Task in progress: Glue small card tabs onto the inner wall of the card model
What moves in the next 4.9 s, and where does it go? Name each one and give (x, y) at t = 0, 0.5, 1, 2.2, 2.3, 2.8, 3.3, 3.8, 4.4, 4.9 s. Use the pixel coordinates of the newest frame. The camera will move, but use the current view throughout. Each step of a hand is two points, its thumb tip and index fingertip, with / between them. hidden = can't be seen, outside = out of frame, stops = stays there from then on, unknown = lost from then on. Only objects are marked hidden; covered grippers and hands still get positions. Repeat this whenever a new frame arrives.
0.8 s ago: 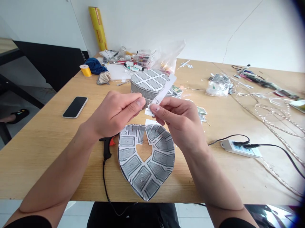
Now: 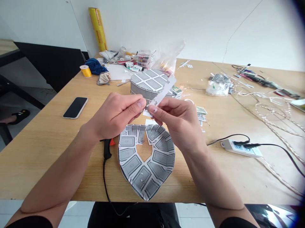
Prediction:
white playing card strip: (162, 94) (170, 89) (162, 94) (161, 95) (161, 95) (163, 94) (163, 94) (165, 93) (175, 86) (162, 94)
left hand: (145, 102)/(131, 120) (147, 102)/(135, 119) (145, 95)/(136, 115) (146, 98)/(135, 119) (146, 98)/(135, 119) (146, 100)/(134, 119) (146, 100)/(135, 119) (147, 101)/(136, 119) (150, 104)/(140, 120) (146, 95)/(136, 117)
right hand: (144, 109)/(150, 114) (154, 101)/(158, 108) (147, 108)/(151, 111) (146, 106)/(149, 112) (146, 107)/(149, 113) (147, 107)/(151, 113) (145, 107)/(150, 113) (147, 105)/(153, 111) (159, 97)/(162, 105) (147, 109)/(150, 110)

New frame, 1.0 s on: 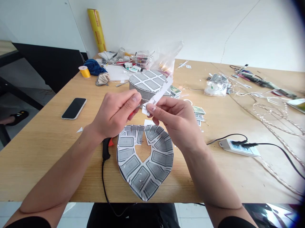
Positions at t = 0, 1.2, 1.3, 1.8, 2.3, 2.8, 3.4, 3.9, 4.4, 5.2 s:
white playing card strip: (159, 95) (158, 96) (158, 96) (160, 95) (160, 95) (162, 94) (172, 87) (159, 95) stops
left hand: (142, 95)/(134, 116) (144, 98)/(133, 119) (144, 99)/(133, 119) (144, 101)/(132, 120) (143, 100)/(132, 119) (144, 102)/(133, 120) (147, 104)/(137, 120) (143, 96)/(134, 117) (143, 97)/(133, 118) (141, 100)/(134, 117)
right hand: (144, 108)/(148, 112) (144, 107)/(147, 113) (143, 108)/(147, 114) (144, 108)/(148, 114) (143, 108)/(148, 113) (144, 106)/(150, 112) (156, 97)/(160, 105) (145, 110)/(147, 111) (146, 109)/(148, 111) (146, 103)/(151, 112)

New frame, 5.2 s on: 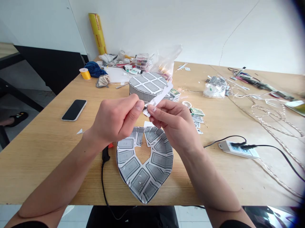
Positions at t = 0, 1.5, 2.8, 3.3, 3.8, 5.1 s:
white playing card strip: (159, 98) (167, 91) (159, 100) (160, 101) (162, 101) (159, 100)
left hand: (141, 102)/(134, 119) (138, 104)/(134, 120) (139, 103)/(137, 109) (139, 107)/(139, 113) (139, 108)/(139, 113) (140, 101)/(132, 115)
right hand: (146, 105)/(151, 115) (154, 98)/(159, 107) (147, 105)/(152, 110) (147, 107)/(149, 109) (147, 105)/(153, 114) (143, 109)/(148, 111)

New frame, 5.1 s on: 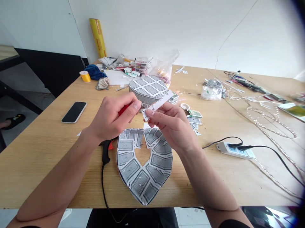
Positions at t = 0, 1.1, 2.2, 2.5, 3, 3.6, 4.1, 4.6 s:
white playing card strip: (159, 103) (162, 103) (161, 104) (165, 103) (170, 101) (165, 104) (169, 101) (168, 101)
red utility knife: (123, 110) (128, 113) (127, 114) (127, 115) (131, 118) hidden hidden hidden
left hand: (141, 104)/(132, 117) (143, 108)/(135, 122) (145, 107)/(135, 122) (144, 109)/(134, 123) (147, 113)/(137, 126) (145, 105)/(138, 119) (147, 109)/(140, 123) (148, 109)/(140, 124)
right hand: (144, 111)/(148, 114) (146, 113)/(154, 117) (144, 115)/(151, 117) (148, 109)/(153, 115) (152, 105)/(157, 113) (148, 111)/(154, 116) (151, 106)/(157, 112) (151, 105)/(157, 113)

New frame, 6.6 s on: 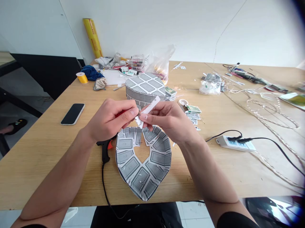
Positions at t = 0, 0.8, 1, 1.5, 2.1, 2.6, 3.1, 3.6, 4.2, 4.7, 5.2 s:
white playing card strip: (149, 108) (155, 102) (153, 102) (149, 106) (150, 107) (151, 106) (152, 105) (164, 95) (153, 102) stops
red utility knife: (122, 115) (134, 119) (130, 115) hidden hidden hidden hidden (137, 115) (122, 112) (121, 111) (119, 110)
left hand: (137, 110)/(129, 124) (136, 113)/(123, 128) (133, 108)/(124, 123) (134, 107)/(126, 122) (137, 110)/(126, 124) (137, 109)/(125, 125) (137, 109)/(126, 125) (139, 111)/(129, 125) (136, 105)/(127, 121) (142, 116)/(130, 128) (134, 101)/(128, 116)
right hand: (137, 121)/(139, 118) (140, 111)/(143, 111) (141, 110)/(143, 111) (138, 115)/(138, 113) (137, 119)/(138, 115) (140, 115)/(141, 113) (139, 113)/(142, 112) (150, 99)/(151, 101) (140, 109)/(140, 108) (143, 104)/(146, 107) (141, 106)/(142, 104)

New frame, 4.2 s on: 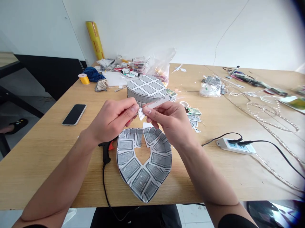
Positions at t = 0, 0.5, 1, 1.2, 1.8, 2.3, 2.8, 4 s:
white playing card strip: (155, 104) (157, 104) (156, 103) (152, 105) (156, 104) (156, 106) (157, 106) (162, 100)
red utility knife: (125, 114) (123, 113) (122, 112) (122, 112) hidden hidden hidden (140, 120)
left hand: (138, 107)/(129, 122) (144, 118)/(132, 130) (137, 103)/(130, 117) (137, 104)/(131, 119) (139, 107)/(129, 123) (139, 108)/(129, 124) (140, 108)/(131, 124) (142, 115)/(132, 130)
right hand: (142, 111)/(142, 109) (145, 106)/(148, 109) (143, 108)/(144, 106) (140, 110)/(141, 110) (142, 111)/(144, 111) (142, 111)/(143, 112) (141, 110)/(141, 111) (147, 106)/(148, 105)

